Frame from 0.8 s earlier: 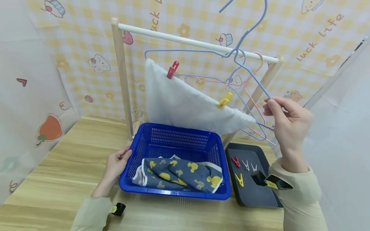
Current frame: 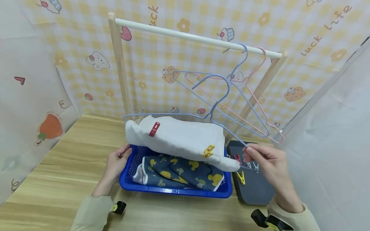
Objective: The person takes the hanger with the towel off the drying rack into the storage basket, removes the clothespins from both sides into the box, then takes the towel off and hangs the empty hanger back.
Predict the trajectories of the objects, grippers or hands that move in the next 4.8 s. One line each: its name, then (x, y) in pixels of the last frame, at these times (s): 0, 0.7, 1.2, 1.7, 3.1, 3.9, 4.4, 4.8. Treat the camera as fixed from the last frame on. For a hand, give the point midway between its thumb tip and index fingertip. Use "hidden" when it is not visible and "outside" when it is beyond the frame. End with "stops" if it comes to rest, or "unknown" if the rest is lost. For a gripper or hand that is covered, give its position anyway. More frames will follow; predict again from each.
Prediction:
blue wire hanger: (209, 117) (195, 127) (191, 131) (188, 134) stops
white towel: (182, 138) (179, 143) (177, 147) (177, 147) (178, 147) stops
yellow clothespin: (209, 151) (198, 158) (197, 164) (197, 164) (203, 155) (246, 164) (252, 175) (251, 179)
red clothespin: (154, 129) (151, 143) (149, 154) stops
left hand: (127, 147) (119, 138) (122, 147) stops
right hand: (245, 149) (225, 154) (219, 155) (215, 153) (202, 150) (243, 158) (250, 171) (247, 175)

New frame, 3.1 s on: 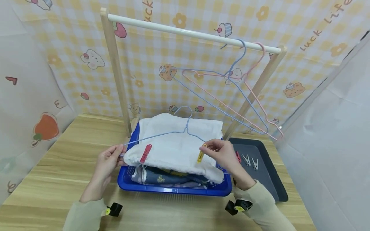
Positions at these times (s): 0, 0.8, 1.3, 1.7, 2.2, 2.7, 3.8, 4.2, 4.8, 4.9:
yellow clothespin: (201, 155) (245, 163) (251, 172) (251, 176) stops
right hand: (201, 149) (242, 156) (249, 168) (247, 172) (248, 164) (238, 148) (179, 145) (158, 149) (145, 150) (145, 150)

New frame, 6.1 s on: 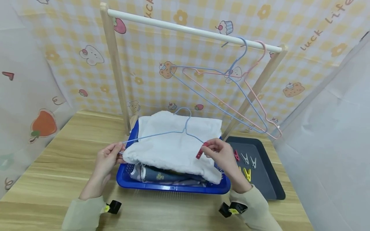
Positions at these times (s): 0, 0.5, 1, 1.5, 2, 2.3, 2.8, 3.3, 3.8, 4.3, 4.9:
blue wire hanger: (185, 130) (184, 131) (184, 131) (184, 131) (184, 131) (182, 132) (180, 126) (177, 119) (169, 104) (174, 107) (161, 103)
white towel: (175, 146) (175, 146) (175, 146) (175, 146) (175, 146) (178, 145) (179, 141) (178, 138) (180, 138) (181, 138) (182, 142)
red clothespin: (202, 151) (220, 155) (243, 162) (255, 171) (257, 179) stops
left hand: (120, 147) (119, 147) (119, 147) (120, 147) (121, 145) (122, 145) (120, 148) (117, 146) (111, 139) (113, 139) (106, 140)
right hand: (200, 147) (220, 152) (241, 157) (254, 169) (254, 178) (254, 171) (230, 163) (216, 158) (212, 166) (215, 145) (217, 170)

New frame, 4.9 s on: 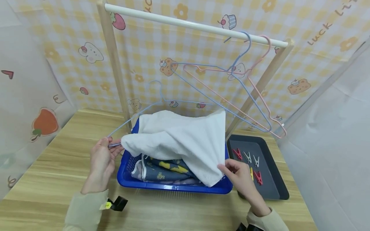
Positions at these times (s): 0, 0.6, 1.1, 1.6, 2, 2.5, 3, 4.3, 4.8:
blue wire hanger: (162, 101) (173, 105) (165, 101) (170, 103) (172, 104) (175, 105) (167, 101) (175, 106) (170, 105)
white towel: (183, 141) (183, 141) (183, 143) (182, 144) (181, 145) (182, 146) (179, 147) stops
right hand: (219, 169) (221, 147) (213, 174) (218, 147) (206, 147) (207, 147) (212, 168) (213, 151) (212, 159)

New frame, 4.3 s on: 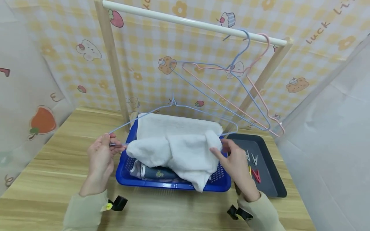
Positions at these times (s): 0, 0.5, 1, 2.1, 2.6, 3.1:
blue wire hanger: (173, 104) (169, 103) (162, 96) (185, 115) (206, 81) (215, 54)
left hand: (108, 134) (104, 134) (100, 133) (113, 135) (119, 137) (123, 141)
right hand: (212, 149) (211, 157) (215, 167) (228, 142) (250, 123) (254, 99)

